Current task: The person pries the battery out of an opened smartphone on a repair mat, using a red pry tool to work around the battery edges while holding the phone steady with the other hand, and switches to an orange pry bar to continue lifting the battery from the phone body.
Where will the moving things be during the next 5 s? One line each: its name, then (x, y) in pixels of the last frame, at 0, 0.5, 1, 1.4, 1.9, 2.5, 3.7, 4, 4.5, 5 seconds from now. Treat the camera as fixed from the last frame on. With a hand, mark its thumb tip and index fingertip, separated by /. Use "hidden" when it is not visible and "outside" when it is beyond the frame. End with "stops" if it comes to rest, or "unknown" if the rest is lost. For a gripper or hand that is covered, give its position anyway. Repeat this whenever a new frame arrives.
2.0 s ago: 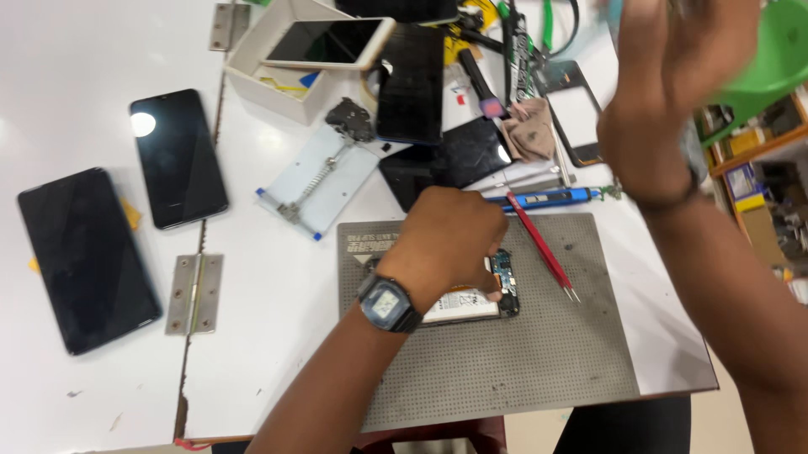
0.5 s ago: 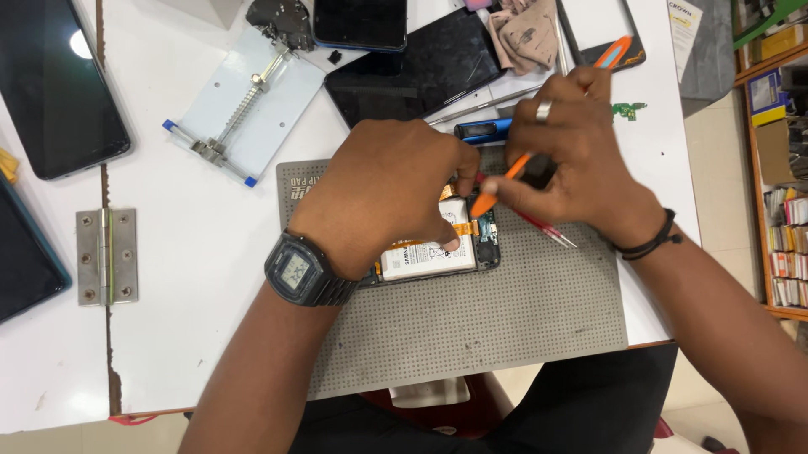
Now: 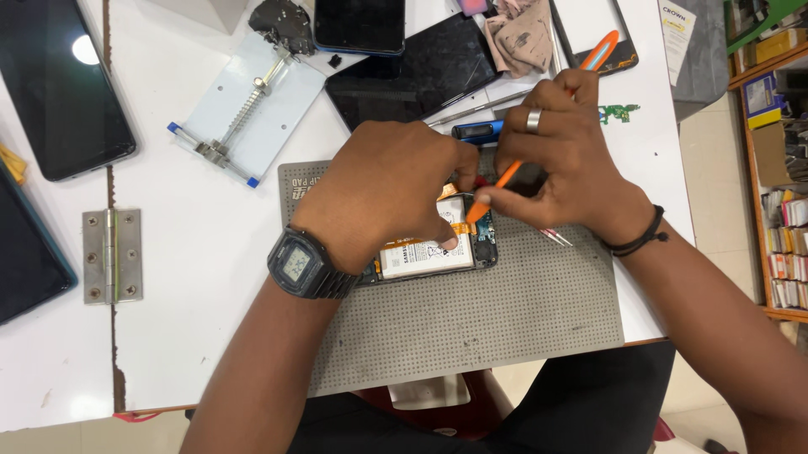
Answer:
orange and light blue toothbrush: (543, 126) (545, 121) (545, 126) (610, 89) (531, 132) (531, 119) (534, 121) (532, 119) (530, 138) (554, 146)
left hand: (450, 247)/(458, 187) (444, 245)/(458, 180) (439, 247)/(456, 183) (438, 243)/(468, 176) (440, 241)/(461, 170) (441, 225)/(466, 152) (449, 222)/(473, 141) (444, 218)/(472, 139) (441, 246)/(466, 163) (446, 263)/(465, 178)
right hand: (485, 189)/(521, 162) (480, 193)/(514, 166) (488, 204)/(520, 176) (532, 159)/(571, 140) (474, 192)/(508, 168) (477, 177)/(510, 155) (466, 175)/(499, 151) (469, 167)/(500, 147) (478, 195)/(502, 170) (485, 207)/(516, 188)

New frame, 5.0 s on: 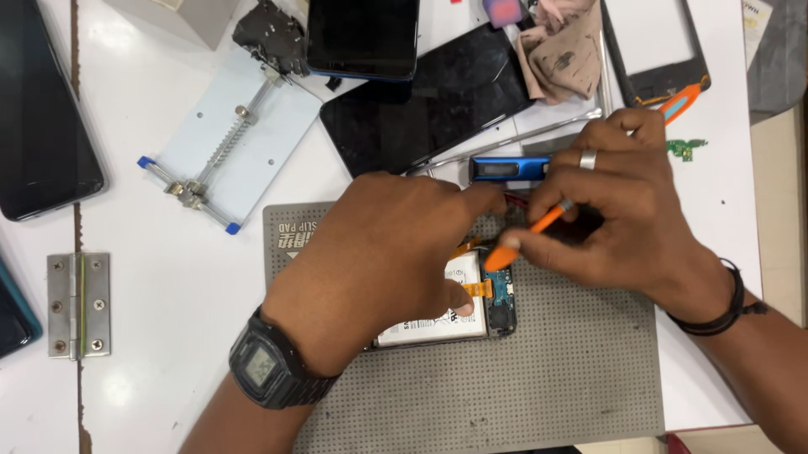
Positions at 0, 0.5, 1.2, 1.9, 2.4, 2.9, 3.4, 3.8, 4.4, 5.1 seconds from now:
orange and light blue toothbrush: (593, 178) (594, 171) (578, 170) (584, 173) (594, 159) (597, 157) (588, 169) (590, 162) (592, 172) (611, 172)
left hand: (459, 304)/(486, 208) (456, 292)/(494, 204) (451, 292)/(489, 200) (458, 285)/(495, 192) (456, 285)/(496, 193) (461, 281)/(494, 195) (456, 284)/(492, 192) (457, 287)/(496, 192) (460, 289)/(496, 193) (465, 278)/(492, 200)
right hand: (507, 242)/(544, 223) (506, 231)/(539, 217) (504, 220)/(536, 207) (504, 228)/(534, 211) (505, 217)/(539, 203) (508, 218)/(540, 205) (508, 223)/(540, 205) (506, 222)/(539, 208) (509, 223)/(547, 214) (516, 218)/(554, 198)

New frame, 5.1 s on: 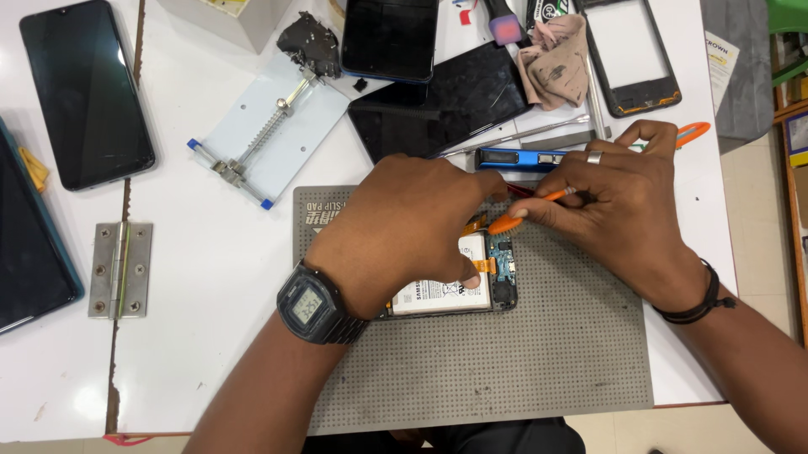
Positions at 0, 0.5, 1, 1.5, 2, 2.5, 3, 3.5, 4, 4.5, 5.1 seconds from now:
orange and light blue toothbrush: (598, 178) (596, 179) (599, 175) (613, 174) (618, 179) (568, 107) (484, 169) (477, 170) (464, 174) (458, 180) (439, 185)
red tweezers: hidden hidden hidden hidden (561, 205) (561, 205) (555, 199) (558, 220) (551, 276) (641, 210) (585, 263)
left hand: (466, 272)/(492, 201) (464, 274)/(493, 198) (464, 278)/(500, 194) (468, 272)/(498, 194) (527, 286)/(529, 182) (547, 117)/(505, 135) (496, 242)/(462, 191) (477, 236)/(450, 197) (466, 228)/(445, 195) (464, 240)/(435, 203) (446, 239)/(422, 207)
right hand: (513, 220)/(548, 202) (512, 223)/(547, 207) (519, 222)/(553, 209) (526, 223)/(561, 213) (531, 237)/(570, 210) (599, 205)/(638, 192) (571, 210)/(592, 194) (577, 233)/(593, 225) (591, 286)/(582, 263) (562, 256)/(585, 221) (528, 267)/(534, 248)

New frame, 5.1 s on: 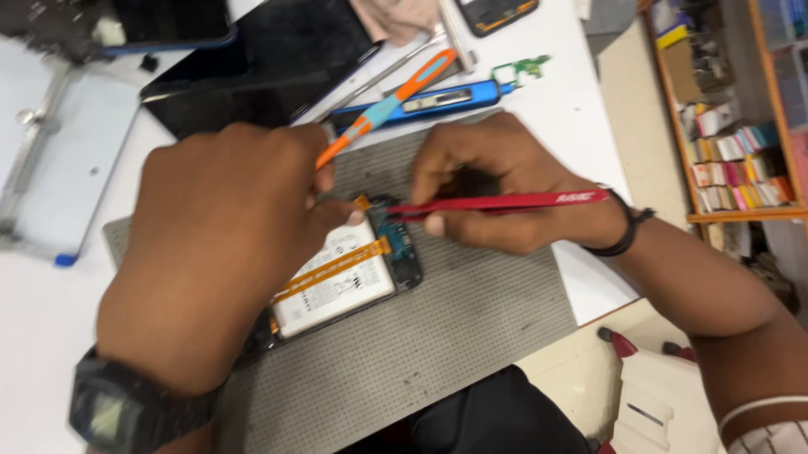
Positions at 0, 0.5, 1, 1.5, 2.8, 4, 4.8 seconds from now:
orange and light blue toothbrush: (322, 159) (326, 157) (390, 125) (389, 129) (381, 136) (352, 160) (353, 162)
red tweezers: (490, 203) (482, 201) (545, 162) (532, 166) (521, 178) (509, 203) (511, 204)
left hand: (349, 216)/(310, 189) (341, 214)/(305, 190) (380, 160)/(372, 153) (386, 171)/(370, 158) (384, 188)/(353, 169) (355, 213)/(324, 194) (358, 208)/(333, 191)
right hand: (438, 222)/(439, 200) (437, 221)/(417, 206) (489, 174)/(481, 169) (480, 175)/(474, 170) (463, 190)/(459, 187) (432, 227)/(433, 216) (435, 230)/(435, 221)

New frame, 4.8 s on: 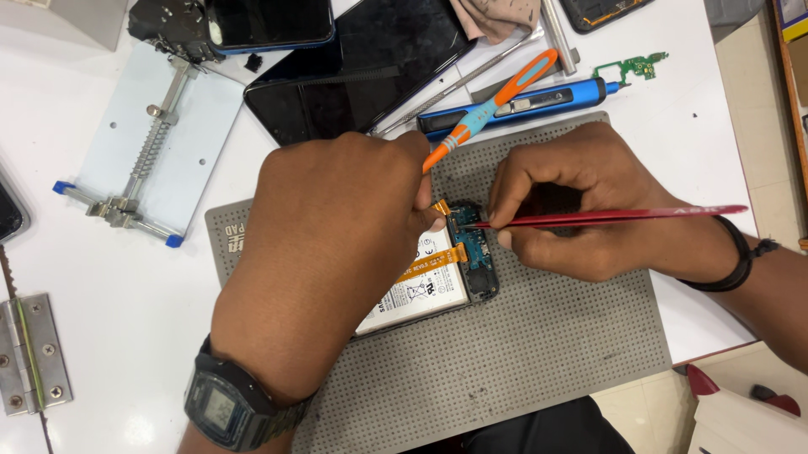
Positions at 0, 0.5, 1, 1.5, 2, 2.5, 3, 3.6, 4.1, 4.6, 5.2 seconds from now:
red tweezers: (600, 218) (604, 210) (604, 214) (605, 212) (604, 209) (604, 203) (606, 223) (602, 221) (604, 220) (614, 227) (611, 226)
right hand: (508, 239)/(509, 230) (510, 233)/(513, 224) (511, 238)/(511, 229) (512, 238)/(511, 229) (507, 231)/(508, 224) (505, 229)/(511, 221) (509, 241)/(510, 230) (507, 232)/(510, 224) (509, 237)/(514, 229) (527, 242)/(517, 232) (516, 233)/(518, 221)

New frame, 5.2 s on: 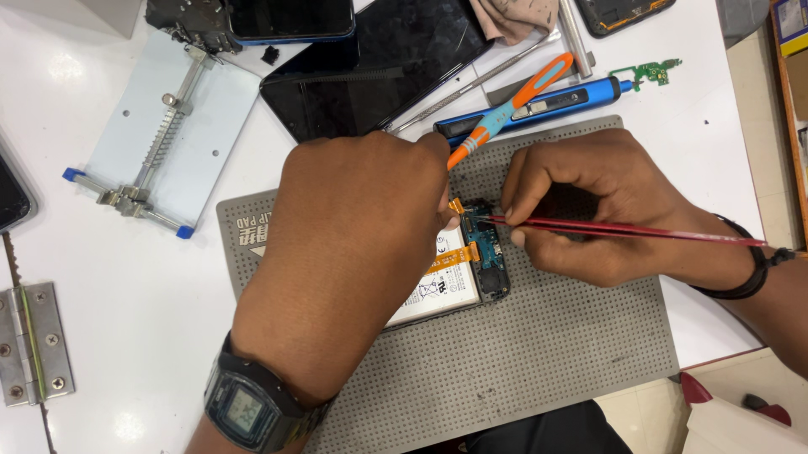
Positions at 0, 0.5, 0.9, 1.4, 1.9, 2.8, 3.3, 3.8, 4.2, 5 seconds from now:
red tweezers: (619, 231) (618, 234) (617, 236) (619, 233) (622, 220) (585, 185) (583, 200) (600, 211) (602, 204) (489, 390)
right hand: (523, 236)/(526, 224) (521, 239)/(525, 226) (516, 243)/(526, 229) (520, 241)/(526, 229) (522, 241)/(529, 230) (511, 206)/(518, 194) (520, 207)/(528, 196) (531, 207)/(537, 194) (525, 204)/(533, 188) outside

